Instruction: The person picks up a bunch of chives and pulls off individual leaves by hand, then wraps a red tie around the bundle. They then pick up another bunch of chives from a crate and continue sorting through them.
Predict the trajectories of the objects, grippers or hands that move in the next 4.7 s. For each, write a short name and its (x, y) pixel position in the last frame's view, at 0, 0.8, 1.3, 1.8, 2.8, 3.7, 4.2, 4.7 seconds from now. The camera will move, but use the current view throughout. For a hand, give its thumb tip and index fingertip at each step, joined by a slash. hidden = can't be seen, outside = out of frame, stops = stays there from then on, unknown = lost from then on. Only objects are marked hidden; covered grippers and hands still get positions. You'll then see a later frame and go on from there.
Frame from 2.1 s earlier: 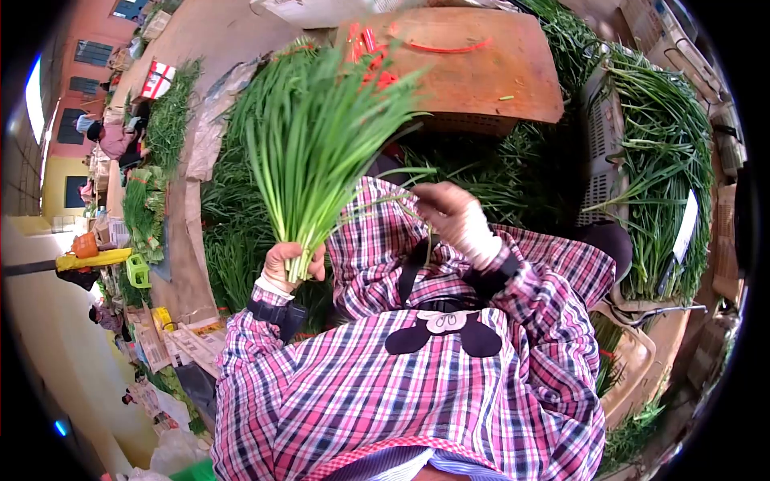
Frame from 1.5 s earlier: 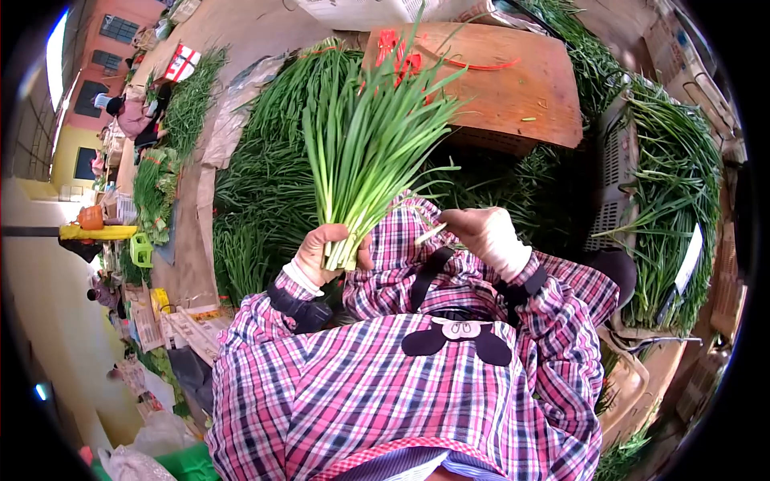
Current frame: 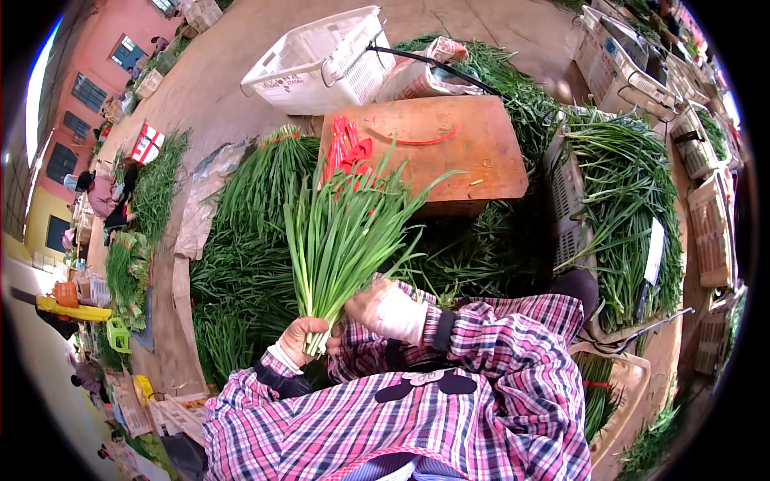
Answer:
bunch of green chives: (339, 247) (370, 232) (389, 218) (410, 158) (432, 196) (428, 236) (490, 210) (519, 180)
left hand: (323, 325)/(338, 316) (341, 346)/(355, 330) (346, 346)/(357, 312) (319, 261)/(320, 226) (340, 270)/(349, 237) (336, 282)/(346, 246) (369, 240)/(387, 214) (410, 170)/(462, 126)
right hand: (361, 310)/(362, 305) (443, 270)/(452, 263) (423, 322)/(417, 318) (432, 341)/(417, 314) (588, 227)/(593, 216) (511, 302)/(514, 294) (646, 289)/(633, 291) (474, 253)/(429, 207)

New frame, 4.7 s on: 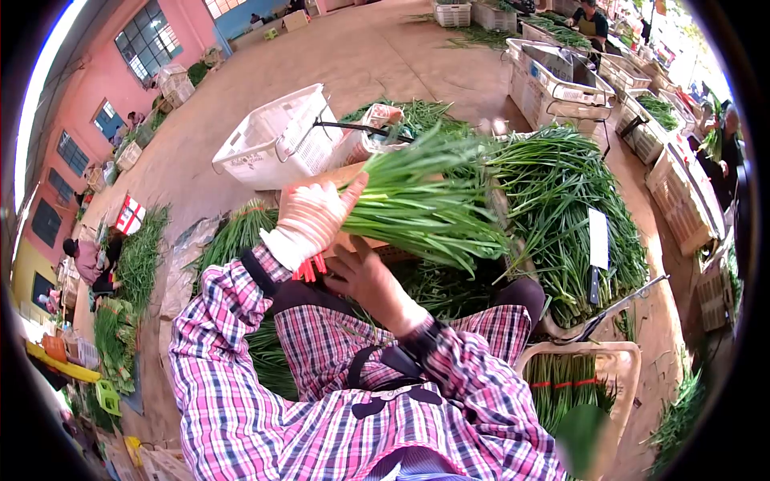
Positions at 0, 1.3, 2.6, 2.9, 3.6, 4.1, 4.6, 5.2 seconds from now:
bunch of green chives: (415, 204) (442, 182) (368, 167) (369, 173) (359, 190) stops
red tie strip: (358, 200) (358, 200) (361, 211) (354, 212) (380, 200) (399, 191) stops
left hand: (328, 210)/(358, 173) (309, 229)/(303, 208) (336, 207)/(335, 208) (330, 211)/(331, 212) (332, 216)/(332, 217) (337, 219)/(337, 220) (323, 211)/(319, 214) (391, 233)/(389, 224)
right hand: (375, 257)/(348, 237) (447, 165)/(431, 147) (357, 153)/(352, 161) (354, 170)/(357, 175) (365, 175)/(367, 171) (381, 218)/(392, 210) (426, 262)/(424, 253) (519, 273)/(516, 267)

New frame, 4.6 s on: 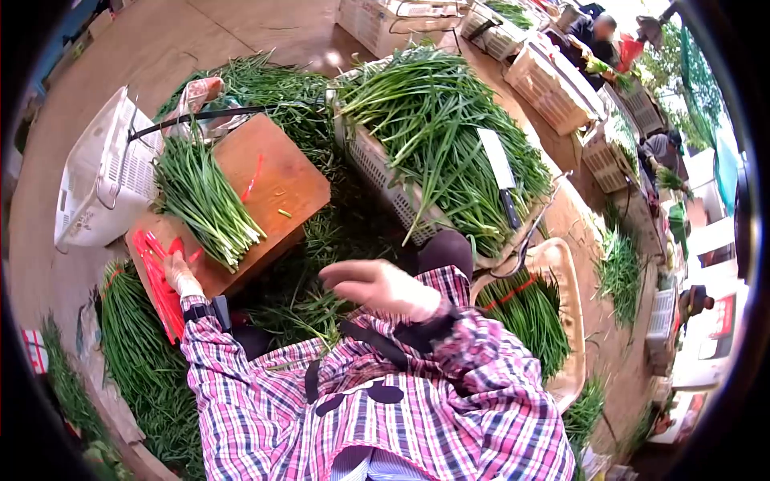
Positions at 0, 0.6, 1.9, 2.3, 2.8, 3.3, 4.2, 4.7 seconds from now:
bunch of green chives: (403, 90) (403, 90) (403, 90) (403, 90) (398, 93) (408, 77) (446, 57) (458, 76)
left hand: (176, 250)/(173, 253) (265, 246)/(257, 235) (306, 215)/(301, 203) (345, 183)/(344, 170) (363, 189)/(362, 178) (372, 156)/(367, 141) (401, 127)/(389, 130) (401, 131)/(394, 137)
right hand: (341, 288)/(329, 274) (428, 226)/(422, 220) (430, 130)/(421, 115) (403, 117)/(380, 103) (378, 116)/(352, 85) (397, 85)/(386, 59) (432, 58)/(428, 32) (441, 66)/(442, 45)

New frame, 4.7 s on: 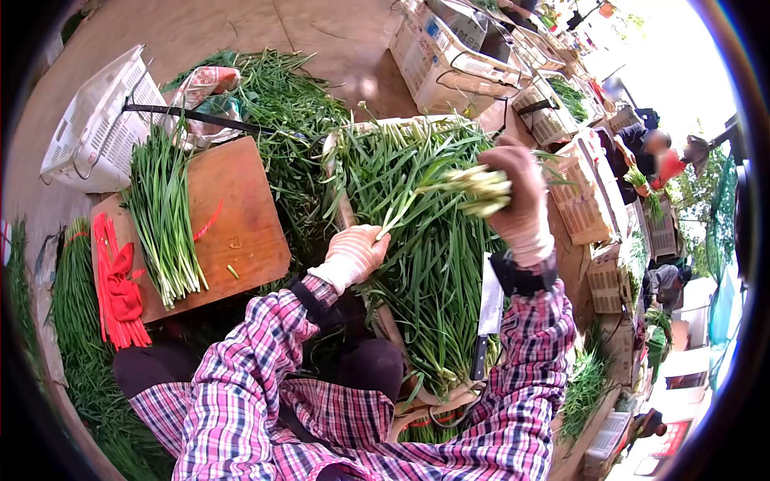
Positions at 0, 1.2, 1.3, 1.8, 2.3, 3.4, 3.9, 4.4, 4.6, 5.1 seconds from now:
bunch of green chives: (487, 186) (235, 452) (216, 446) (182, 362) (200, 222) (123, 300) (99, 395) (118, 416) (99, 406) (97, 411)
left hand: (388, 237)/(379, 238) (212, 428)/(289, 419) (194, 420)/(252, 409) (220, 378)/(221, 346) (206, 288)/(189, 235) (124, 273)/(156, 254) (54, 345)/(60, 345) (68, 380)/(75, 377) (62, 381)/(68, 379) (66, 384)/(69, 380)
right hand: (467, 188)/(480, 162) (231, 437)/(196, 445) (234, 441)/(194, 451) (214, 413)/(218, 344) (178, 262)/(178, 242) (131, 289)/(132, 269) (211, 383)/(213, 377) (284, 343)/(273, 342) (319, 349)/(309, 346) (172, 406)/(170, 386)

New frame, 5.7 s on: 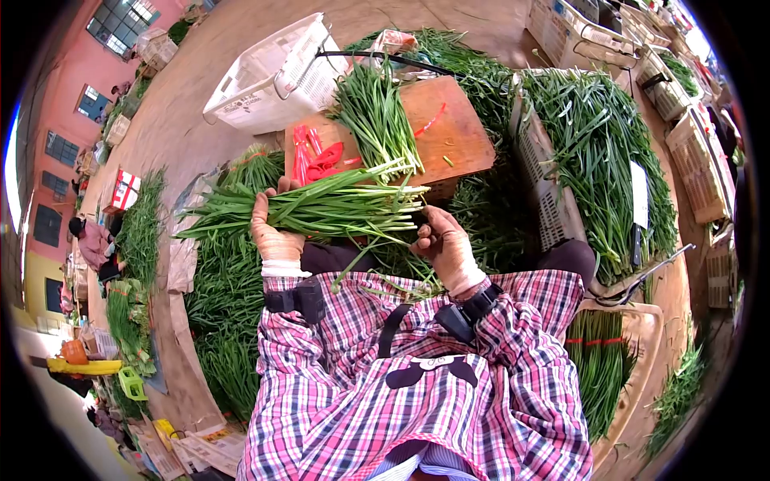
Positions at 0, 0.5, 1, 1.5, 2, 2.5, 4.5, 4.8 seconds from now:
bunch of green chives: (315, 207) (326, 209) (286, 192) (297, 205) (310, 204) (294, 198) (302, 207) (281, 204)
left hand: (259, 194)/(269, 193) (269, 184)/(281, 184) (226, 186)/(237, 184) (235, 194)/(246, 192) (248, 199)/(258, 196) (232, 214)/(239, 208) (238, 211)/(247, 209) (222, 217)/(231, 214)
right hand: (435, 211)/(424, 210) (405, 216)/(397, 223) (464, 268)/(461, 258) (397, 228)/(394, 213) (380, 221)/(371, 228) (448, 266)/(441, 257) (403, 225)/(382, 244) (450, 261)/(446, 250)

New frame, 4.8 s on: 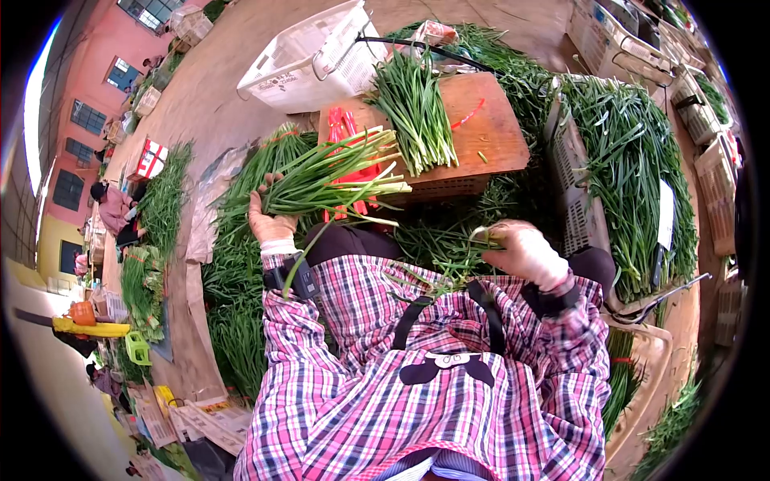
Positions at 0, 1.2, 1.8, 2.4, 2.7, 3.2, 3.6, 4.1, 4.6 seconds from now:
bunch of green chives: (313, 183) (334, 189) (312, 191) (319, 194) (316, 195) (333, 193) (337, 196) (333, 206) (327, 201)
left hand: (251, 190)/(260, 188) (271, 188)/(280, 187) (250, 179)/(261, 179) (270, 174)/(279, 173) (263, 176)/(273, 174) (286, 165)/(296, 166) (291, 167)/(303, 169) (283, 166)/(293, 173) (271, 164)/(283, 169)
right hand: (479, 257)/(476, 245) (411, 224)/(406, 225) (501, 264)/(493, 238) (454, 243)/(441, 252) (485, 249)/(476, 232) (410, 222)/(416, 206) (409, 229)/(411, 215) (459, 289)/(463, 287) (426, 231)/(423, 199)

